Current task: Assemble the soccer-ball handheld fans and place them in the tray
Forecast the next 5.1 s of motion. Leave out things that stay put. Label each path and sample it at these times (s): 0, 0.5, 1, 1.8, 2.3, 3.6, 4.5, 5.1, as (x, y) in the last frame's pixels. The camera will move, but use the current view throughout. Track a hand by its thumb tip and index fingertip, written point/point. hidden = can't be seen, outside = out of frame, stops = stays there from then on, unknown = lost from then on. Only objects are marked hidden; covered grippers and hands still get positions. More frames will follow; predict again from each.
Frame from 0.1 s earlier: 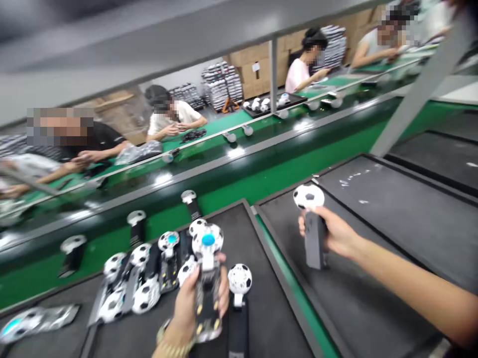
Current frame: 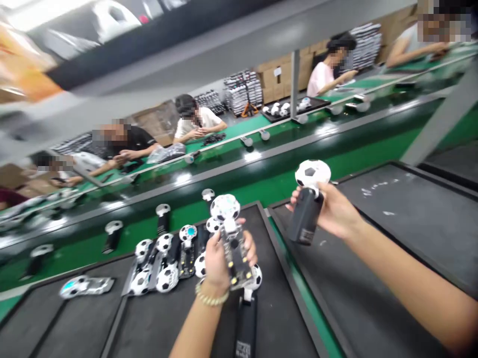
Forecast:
soccer-ball handheld fan: (308, 201) (272, 201) (263, 209) (261, 213) (257, 201) (421, 168) (410, 170) (410, 170)
soccer-ball handheld fan: (233, 242) (241, 215) (245, 219) (239, 220) (239, 211) (239, 240) (318, 266) (325, 232)
left hand: (223, 228)/(244, 225) (230, 207)/(242, 202) (249, 212)/(246, 210) (235, 211)/(244, 210) (245, 216)/(240, 206) (240, 213)/(242, 216) (309, 279)/(308, 267) (292, 249)/(291, 238)
right hand: (312, 184)/(303, 189) (266, 192)/(264, 193) (259, 202)/(255, 205) (258, 201)/(255, 203) (250, 218)/(248, 207) (410, 167)/(415, 167) (343, 294)/(312, 264) (351, 241)/(331, 224)

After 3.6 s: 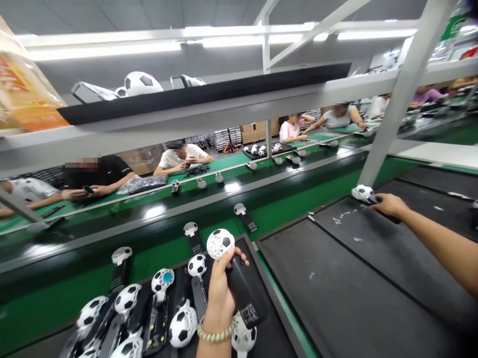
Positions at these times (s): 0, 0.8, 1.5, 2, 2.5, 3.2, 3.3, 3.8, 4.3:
soccer-ball handheld fan: (373, 201) (363, 201) stops
soccer-ball handheld fan: (235, 278) (321, 302) (315, 263) (368, 216) hidden hidden hidden hidden hidden
soccer-ball handheld fan: (244, 217) (244, 217) (244, 217) (244, 217) (247, 214) (106, 315) (99, 317) (155, 286) (216, 250)
soccer-ball handheld fan: (193, 237) (193, 237) (193, 237) (193, 237) (193, 237) (228, 228) (229, 224) (276, 218) (248, 236)
left hand: (235, 247)/(237, 250) (310, 322)/(307, 307) (289, 285)/(286, 273) (265, 291)/(263, 267) (215, 261)/(212, 251) (169, 258)/(176, 257) (169, 259)/(174, 257) (185, 254)/(197, 249) (212, 243)/(227, 241)
right hand: (366, 200)/(369, 200) (348, 335)/(311, 302) (340, 271)/(319, 254) (370, 213)/(389, 206) (265, 210)/(268, 210) (231, 224)/(234, 226) (234, 222)/(237, 225) (278, 209)/(270, 205) (248, 224)/(243, 236)

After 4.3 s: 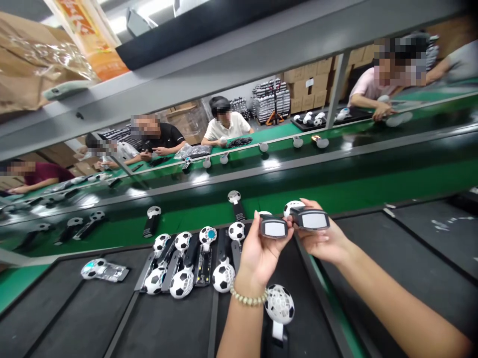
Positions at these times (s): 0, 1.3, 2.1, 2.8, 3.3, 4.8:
soccer-ball handheld fan: (272, 226) (291, 221) hidden (367, 284) (447, 231) hidden
soccer-ball handheld fan: (306, 216) (313, 219) (401, 193) (467, 215) stops
soccer-ball handheld fan: (236, 204) (236, 204) (236, 204) (236, 204) (236, 204) (275, 196)
left hand: (256, 213)/(275, 215) (271, 218)/(286, 217) (284, 234)/(280, 208) (362, 323)/(363, 290) (322, 257)/(317, 236) (255, 215)/(256, 214)
right hand: (299, 201)/(294, 214) (303, 203)/(295, 218) (388, 188)/(385, 195) (401, 272)/(368, 227) (453, 234)/(457, 235) (272, 220)/(275, 223)

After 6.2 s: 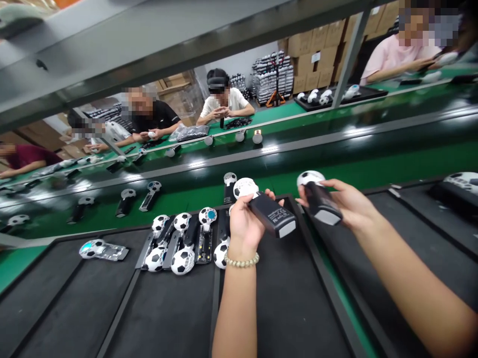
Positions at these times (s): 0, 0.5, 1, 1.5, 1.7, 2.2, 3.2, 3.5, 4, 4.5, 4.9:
soccer-ball handheld fan: (265, 207) (278, 203) (278, 203) (279, 202) (279, 202) (280, 205) (299, 221) (303, 223) (296, 214) (308, 219) (309, 218)
soccer-ball handheld fan: (319, 198) (307, 197) (305, 198) (304, 198) (304, 199) (304, 199) (310, 197) (303, 194) (301, 197) (295, 195) (294, 194)
left hand: (254, 193)/(261, 190) (263, 192)/(276, 191) (263, 193)/(276, 191) (264, 192)/(277, 190) (264, 191)/(277, 190) (274, 191)/(281, 191) (305, 197)/(303, 191) (288, 192)/(300, 189) (285, 194)/(300, 192) (282, 195)/(296, 189) (284, 195)/(297, 188)
right hand: (319, 183)/(304, 184) (310, 182)/(295, 186) (307, 182)/(298, 187) (306, 182)/(298, 187) (306, 182)/(297, 187) (305, 187)/(295, 188) (299, 228)/(298, 192) (302, 216)/(304, 179) (316, 220)/(300, 194) (325, 215)/(309, 188) (326, 215)/(312, 189)

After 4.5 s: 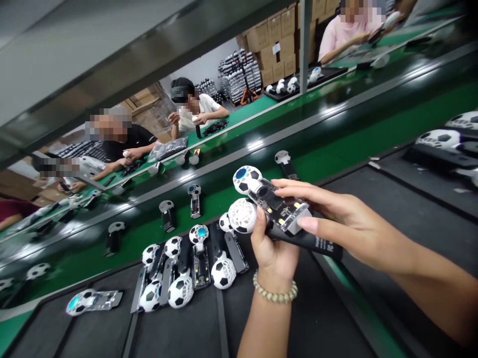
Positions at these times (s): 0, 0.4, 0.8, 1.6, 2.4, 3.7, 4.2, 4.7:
soccer-ball handheld fan: (284, 231) (283, 231) (276, 233) (273, 232) (270, 231) (282, 229) (263, 226) (254, 227)
soccer-ball handheld fan: (272, 200) (270, 201) (267, 200) (265, 198) (264, 199) (275, 199) (254, 200) (245, 201)
soccer-ball handheld fan: (285, 164) (285, 164) (285, 164) (285, 164) (285, 164) (285, 164) (354, 135) (319, 198)
left hand: (259, 203)/(272, 194) (259, 204)/(271, 194) (257, 207)/(264, 195) (257, 207)/(263, 193) (259, 207)/(264, 194) (264, 200)/(269, 195) (245, 201)/(249, 199) (233, 202)/(236, 201)
right hand: (299, 222)/(278, 195) (301, 223)/(279, 197) (301, 226)/(278, 202) (300, 230)/(281, 205) (298, 237)/(284, 209) (301, 158)/(283, 166) (347, 137)/(364, 140) (336, 213)/(344, 203)

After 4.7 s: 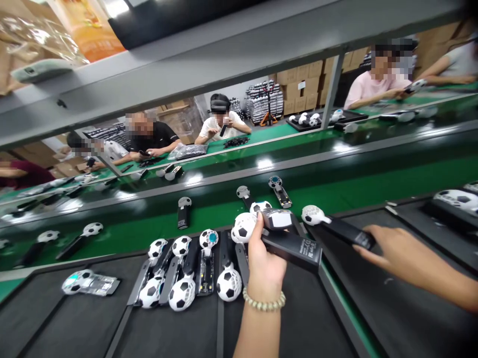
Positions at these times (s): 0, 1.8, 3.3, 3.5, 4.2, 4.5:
soccer-ball handheld fan: (278, 242) (456, 227) stops
soccer-ball handheld fan: (270, 216) outside hidden hidden hidden hidden
soccer-ball handheld fan: (338, 228) (335, 240) (335, 240) (335, 240) (335, 240) hidden
soccer-ball handheld fan: (244, 197) (244, 197) (276, 198) (284, 197) (257, 233) (276, 230)
soccer-ball handheld fan: (279, 191) (279, 191) (279, 191) (282, 184) (323, 240) (335, 228)
left hand: (259, 214)/(262, 213) (407, 284)/(389, 262) (267, 235)/(268, 220) (268, 224)/(268, 218) (248, 217)/(257, 219) (267, 214)/(275, 216)
right hand: (352, 247)/(360, 239) outside (291, 202)/(297, 199) (290, 192)/(297, 196) (314, 233)/(299, 219) (324, 219)/(310, 220)

